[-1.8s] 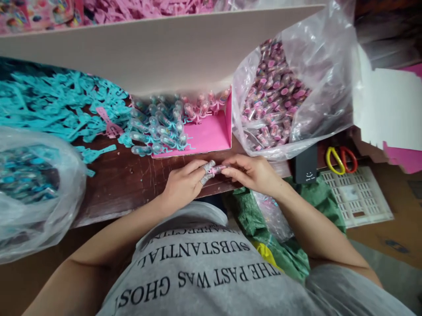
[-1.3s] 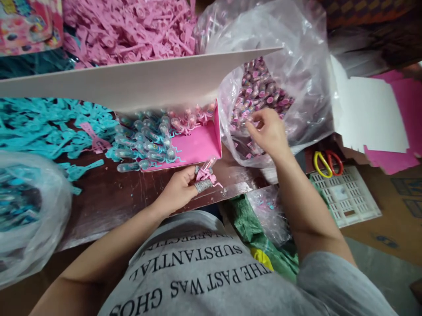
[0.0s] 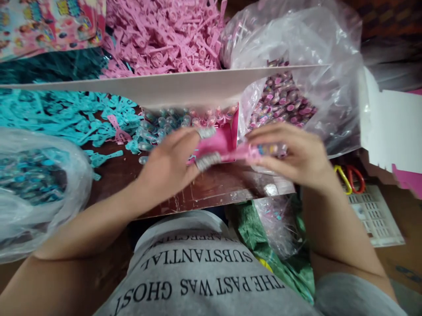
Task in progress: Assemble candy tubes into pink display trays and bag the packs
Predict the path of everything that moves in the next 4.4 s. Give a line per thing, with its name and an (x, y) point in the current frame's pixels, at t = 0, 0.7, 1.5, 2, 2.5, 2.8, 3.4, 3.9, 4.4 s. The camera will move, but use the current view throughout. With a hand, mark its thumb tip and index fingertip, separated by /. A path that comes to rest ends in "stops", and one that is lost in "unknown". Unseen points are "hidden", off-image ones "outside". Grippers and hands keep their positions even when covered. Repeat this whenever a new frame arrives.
pink plastic toy handles: (243, 154) (230, 123) hidden hidden hidden hidden hidden hidden hidden
pink plastic toy handles: (119, 132) (119, 132) (117, 130) (108, 126) (132, 185) (219, 186) (220, 179) (217, 176) (215, 181)
clear candy tube with pink cap: hidden hidden hidden hidden (279, 130) (226, 182) (232, 182) (223, 169) (227, 181)
clear candy tube with pink cap: hidden hidden hidden hidden hidden hidden hidden (247, 172) (226, 193)
left hand: (217, 157)/(211, 149) (209, 121)/(214, 124) (99, 125)/(103, 116) (107, 128)/(104, 128) (124, 187)/(132, 174) (218, 188)/(223, 188) (214, 186)/(221, 184) (229, 186)/(224, 183) (213, 190)/(209, 192)
right hand: (244, 161)/(239, 148) (228, 126)/(231, 119) (223, 123)/(226, 122) (240, 121)/(240, 102) (274, 136)/(274, 122) (230, 190)/(224, 180) (261, 153)/(253, 160) (246, 173)/(241, 164) (224, 196)/(226, 195)

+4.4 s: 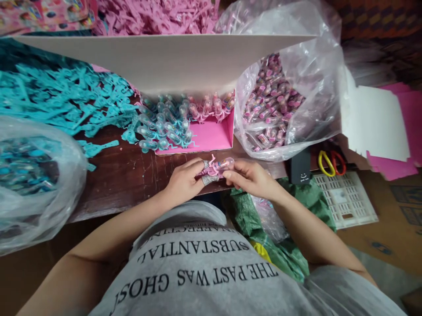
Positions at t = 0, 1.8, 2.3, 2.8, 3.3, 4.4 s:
pink plastic toy handles: (213, 169) (210, 124) hidden hidden hidden hidden
pink plastic toy handles: hidden hidden hidden (110, 166) (213, 175) (222, 172)
clear candy tube with pink cap: hidden hidden hidden hidden (273, 127) (234, 168)
left hand: (212, 172)/(208, 175) (118, 98)/(115, 92) (130, 75)/(124, 73) (121, 192)/(129, 178) (209, 175)/(214, 175) (215, 169)/(213, 177)
right hand: (224, 175)/(225, 177) (207, 124)/(213, 121) (207, 120)/(204, 124) (252, 107)/(254, 102) (267, 131)/(265, 124) (234, 172)/(231, 164)

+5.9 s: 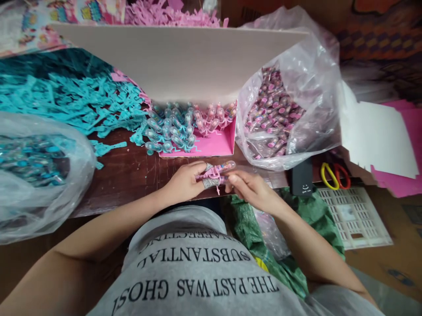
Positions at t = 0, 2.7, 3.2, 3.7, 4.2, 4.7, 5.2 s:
pink plastic toy handles: hidden hidden (194, 186) (212, 185) (203, 177) (201, 178) (187, 182)
clear candy tube with pink cap: hidden (266, 140) (201, 186) (219, 183) (213, 166) (213, 170) (196, 170)
clear candy tube with pink cap: hidden hidden hidden hidden (266, 151) (214, 187) (201, 186)
right hand: (234, 176)/(225, 181) (264, 147)/(267, 137) (210, 189)/(201, 183) (223, 170)/(227, 186) (258, 155)/(260, 152) (215, 188)/(210, 182) (206, 193)/(198, 170)

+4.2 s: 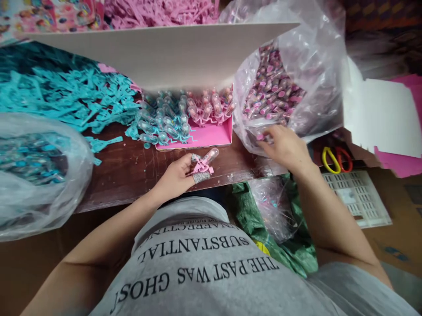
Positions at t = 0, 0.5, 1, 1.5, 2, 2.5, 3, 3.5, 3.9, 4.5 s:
pink plastic toy handles: (201, 167) (198, 168) (184, 173) (203, 128) hidden hidden hidden hidden hidden hidden
clear candy tube with pink cap: (210, 155) (210, 159) (193, 160) (218, 123) (206, 116) (208, 123) (202, 123) hidden hidden hidden
clear candy tube with pink cap: (265, 138) (212, 176) (199, 175) hidden hidden hidden hidden hidden hidden hidden
pink plastic toy handles: hidden hidden hidden hidden hidden hidden (98, 128) (152, 155) (186, 171) (217, 167)
clear candy tube with pink cap: hidden hidden hidden hidden hidden hidden hidden hidden (254, 108) (227, 160)
left hand: (210, 176)/(204, 167) (207, 178)/(205, 173) (191, 181)/(191, 179) (138, 164)/(143, 161) (134, 96)/(132, 87) (112, 84)/(102, 75) (97, 116)/(95, 117) (145, 153)/(152, 152) (181, 172)/(187, 168) (212, 164)/(214, 171)
right hand: (257, 142)/(259, 138) (214, 177)/(208, 172) (204, 182)/(194, 159) (212, 128)/(217, 126) (197, 125)/(211, 125) (203, 127)/(210, 123) (200, 128)/(206, 124) (201, 123)/(203, 122) (251, 104)/(256, 100) (227, 165)/(223, 155)

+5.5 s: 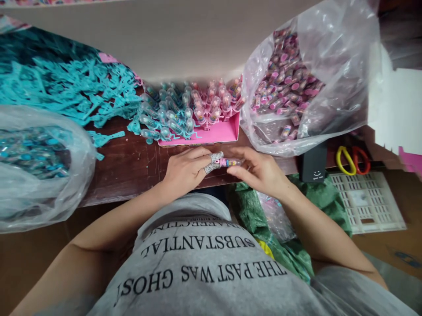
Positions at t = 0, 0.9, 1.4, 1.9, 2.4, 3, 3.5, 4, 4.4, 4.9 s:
pink plastic toy handles: (222, 162) (209, 159) (213, 159) (228, 174) (227, 120) hidden hidden hidden hidden hidden
clear candy tube with pink cap: (233, 162) (216, 147) (223, 149) (237, 151) hidden hidden hidden hidden hidden hidden
clear candy tube with pink cap: hidden hidden (230, 161) (241, 167) (240, 114) (235, 120) hidden hidden hidden hidden
pink plastic toy handles: hidden hidden hidden hidden hidden hidden hidden hidden (163, 164) (190, 170)
clear candy tube with pink cap: hidden hidden hidden hidden hidden hidden hidden hidden (240, 137) (193, 169)
left hand: (205, 162)/(215, 160) (220, 163)/(216, 160) (220, 164)/(219, 159) (221, 176)/(221, 176) (191, 117)/(190, 118) unknown
right hand: (228, 169)/(229, 160) (253, 131)/(251, 116) (224, 165)/(227, 162) (236, 173)/(225, 159) (230, 120)/(237, 117) (230, 123)/(238, 117) (240, 119)/(242, 101) (262, 94)/(266, 89) (240, 139)/(241, 127) (198, 172)/(192, 166)

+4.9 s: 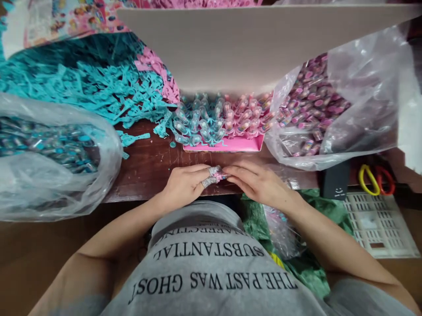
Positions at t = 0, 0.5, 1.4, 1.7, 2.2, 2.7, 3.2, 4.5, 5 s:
pink plastic toy handles: (218, 176) (219, 167) (221, 165) (227, 170) (223, 175) (217, 174) (239, 141) hidden hidden
clear candy tube with pink cap: (225, 176) (227, 161) (228, 154) (233, 157) (237, 169) (233, 169) (253, 136) hidden hidden
clear candy tube with pink cap: hidden (287, 126) (271, 149) (238, 174) (237, 178) (237, 178) (258, 143) hidden hidden
left hand: (205, 176)/(219, 173) (221, 172)/(226, 165) (231, 171)/(222, 170) (233, 178)/(227, 174) (223, 178)/(225, 174) (223, 181)/(220, 163) (219, 136)/(222, 140) unknown
right hand: (231, 179)/(223, 172) (293, 128)/(280, 130) (272, 153)/(269, 143) (240, 179)/(233, 171) (238, 176)/(234, 175) (230, 189)/(230, 172) (250, 146)/(255, 143) (271, 136)/(276, 120) (313, 137)/(307, 126)

